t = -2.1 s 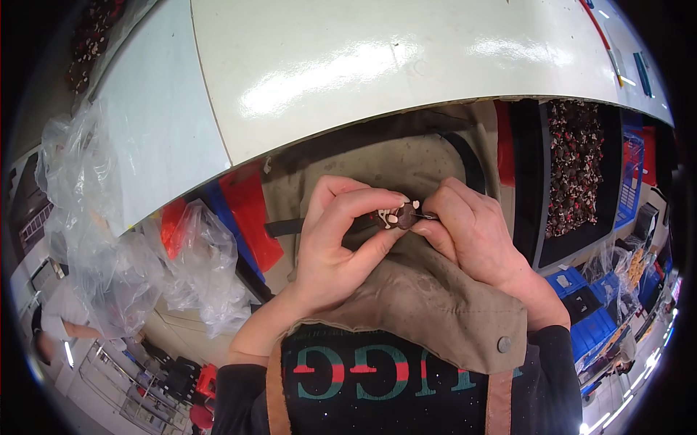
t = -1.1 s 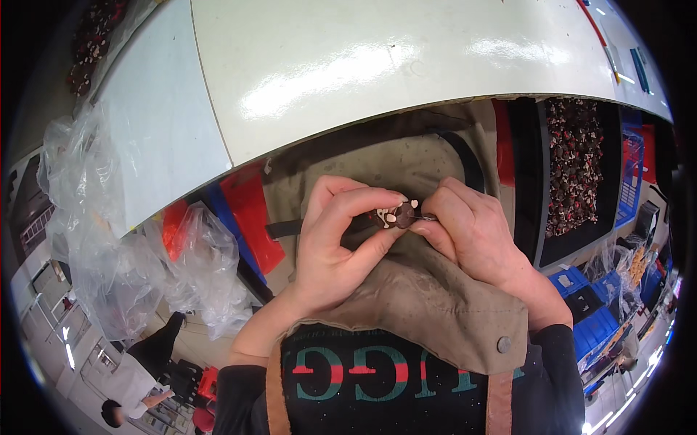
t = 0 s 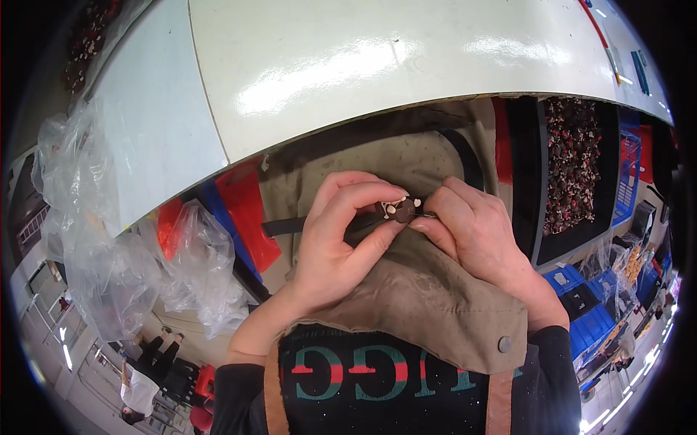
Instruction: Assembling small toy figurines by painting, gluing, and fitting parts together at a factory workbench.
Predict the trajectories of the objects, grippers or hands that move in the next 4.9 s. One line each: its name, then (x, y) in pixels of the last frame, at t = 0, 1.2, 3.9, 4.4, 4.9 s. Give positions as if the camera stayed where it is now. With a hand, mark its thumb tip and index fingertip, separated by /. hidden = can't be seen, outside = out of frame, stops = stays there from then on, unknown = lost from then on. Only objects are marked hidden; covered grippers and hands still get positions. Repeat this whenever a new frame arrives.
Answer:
black craft knife: hidden (450, 204) (441, 205) (439, 206) (471, 188)

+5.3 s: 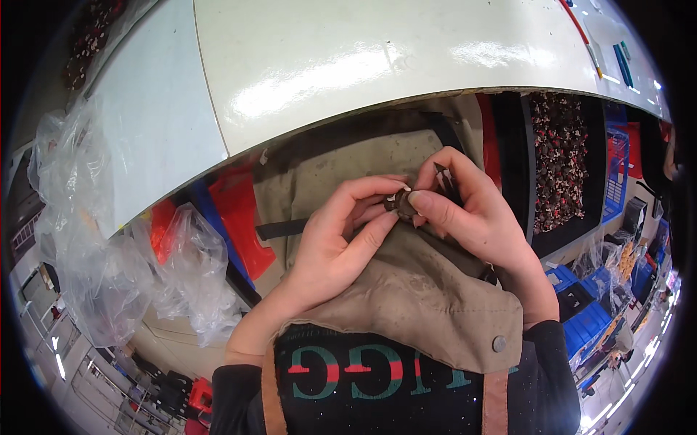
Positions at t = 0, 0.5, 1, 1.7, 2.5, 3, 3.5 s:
black craft knife: (446, 185) (454, 187) (448, 195) (444, 198) (433, 222) stops
right hand: (415, 199)/(423, 187) (423, 199)/(428, 195) (418, 206)/(420, 200) (431, 209)/(426, 193) (430, 235)/(445, 215) (431, 232)/(445, 211) (433, 229)/(446, 211)

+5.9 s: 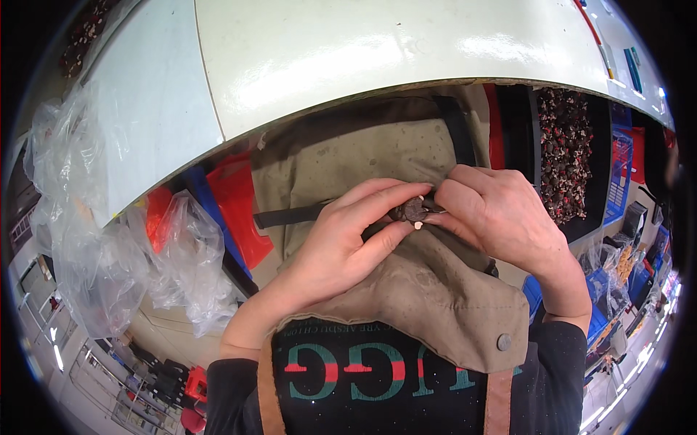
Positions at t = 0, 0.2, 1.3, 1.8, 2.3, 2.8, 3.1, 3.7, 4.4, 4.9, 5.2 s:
small dark brown toy figurine: hidden (411, 211) hidden hidden hidden (364, 182) hidden hidden hidden (385, 204) (384, 208)
black craft knife: (435, 207) (433, 208) (436, 208) (436, 208) (434, 208) (483, 187) (543, 177) outside (559, 6) stops
red-handled paintbrush: (592, 28) (592, 28) (592, 28) (592, 28) (592, 28) (592, 28) (592, 28) (592, 28) (585, 21) (564, 173) (503, 203)
right hand: (436, 221)/(460, 207) (437, 221)/(462, 208) (436, 221)/(461, 208) (437, 221)/(461, 207) (436, 221)/(461, 208) (461, 201)/(474, 190) (569, 133)/(545, 154) outside (597, 44)/(595, 32) (558, 176)/(544, 155) (448, 215)/(469, 192)

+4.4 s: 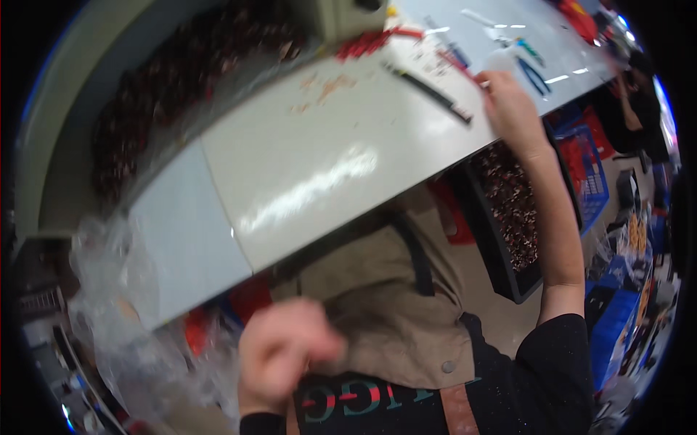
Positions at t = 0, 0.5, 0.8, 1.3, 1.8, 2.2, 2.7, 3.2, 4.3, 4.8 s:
small dark brown toy figurine: hidden (353, 299) (353, 302) (352, 301) (354, 300) (352, 302) (350, 301) (358, 285) (359, 277) (358, 277)
red-handled paintbrush: (470, 76) (434, 245) (410, 278) (409, 277) (408, 283) (406, 283) (429, 232) (466, 104) stops
left hand: (299, 375)/(313, 376) (376, 299)/(372, 276) (377, 298)/(373, 270) (372, 301)/(368, 265) (373, 298)/(368, 263) (372, 300)/(368, 263) (370, 295)/(362, 260) (364, 298)/(362, 261) (337, 268)/(353, 255) (331, 268)/(351, 256)
right hand: (487, 89)/(483, 77) (424, 251)/(421, 240) (379, 296)/(383, 280) (377, 303)/(385, 279) (373, 313)/(382, 286) (369, 308)/(378, 285) (406, 239)/(405, 229) (451, 108)/(446, 83) (377, 288)/(377, 268) (376, 287)/(375, 270)

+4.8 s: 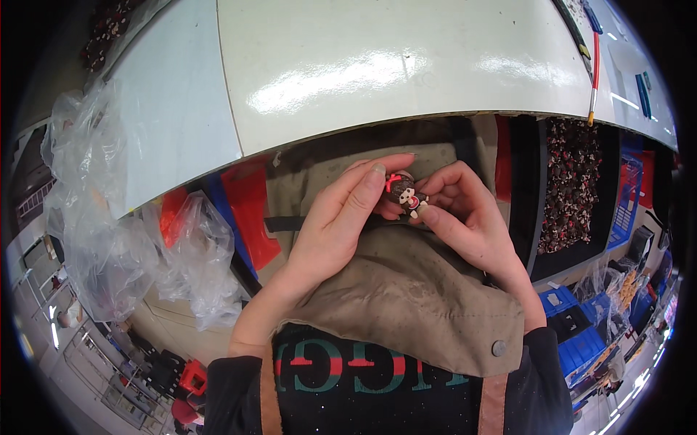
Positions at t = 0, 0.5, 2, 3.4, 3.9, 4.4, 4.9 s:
small dark brown toy figurine: (405, 192) (412, 189) (429, 199) (421, 207) (427, 206) (423, 214) (407, 217)
left hand: (377, 170)/(403, 162) (401, 209)/(410, 164) (402, 198)/(408, 146) (408, 205)/(425, 177) (411, 200)/(425, 179) (402, 202)/(419, 177) (395, 205)/(431, 202)
right hand: (423, 214)/(427, 191) (426, 214)/(440, 187) (417, 228)/(453, 191) (407, 237)/(443, 215) (414, 236)/(446, 194) (416, 221)/(426, 187) (409, 223)/(413, 186)

